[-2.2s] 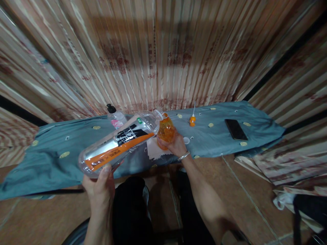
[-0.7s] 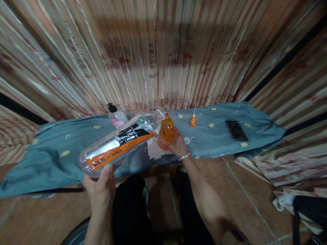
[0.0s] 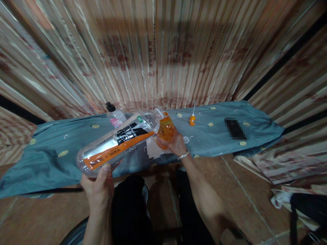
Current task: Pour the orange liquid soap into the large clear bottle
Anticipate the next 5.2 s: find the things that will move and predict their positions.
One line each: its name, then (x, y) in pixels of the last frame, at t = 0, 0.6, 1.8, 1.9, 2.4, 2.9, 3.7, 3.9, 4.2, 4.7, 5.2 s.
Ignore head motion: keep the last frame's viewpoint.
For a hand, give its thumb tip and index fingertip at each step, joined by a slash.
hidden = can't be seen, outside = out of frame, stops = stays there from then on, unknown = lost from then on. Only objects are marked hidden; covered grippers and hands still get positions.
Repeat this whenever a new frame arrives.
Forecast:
left hand: (110, 159)/(101, 155) (111, 159)/(100, 153) (111, 158)/(99, 152) (111, 158)/(99, 152) (110, 159)/(100, 155) (113, 159)/(101, 157) (113, 158)/(99, 150) (111, 159)/(97, 150) stops

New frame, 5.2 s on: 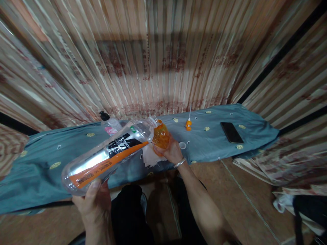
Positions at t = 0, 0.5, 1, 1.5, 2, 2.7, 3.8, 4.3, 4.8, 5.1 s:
left hand: (105, 172)/(88, 162) (104, 174)/(90, 164) (104, 175)/(86, 161) (102, 176)/(89, 165) (101, 175)/(81, 160) (98, 177)/(80, 163) unknown

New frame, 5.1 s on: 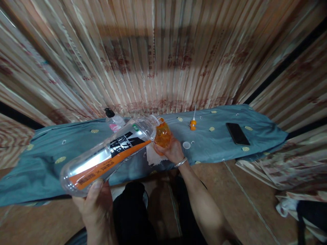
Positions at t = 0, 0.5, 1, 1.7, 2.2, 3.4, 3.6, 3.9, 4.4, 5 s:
left hand: (106, 174)/(88, 163) (106, 173)/(89, 163) (107, 173)/(91, 165) (107, 173)/(92, 165) (107, 173)/(96, 166) (109, 174)/(89, 163) (107, 173)/(92, 166) (110, 174)/(93, 165) stops

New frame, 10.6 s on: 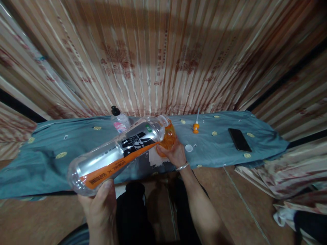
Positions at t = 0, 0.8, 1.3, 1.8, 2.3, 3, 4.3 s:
left hand: (115, 173)/(92, 157) (115, 174)/(92, 158) (116, 173)/(90, 156) (115, 175)/(93, 159) (115, 173)/(100, 160) (115, 174)/(100, 163) (115, 174)/(94, 159)

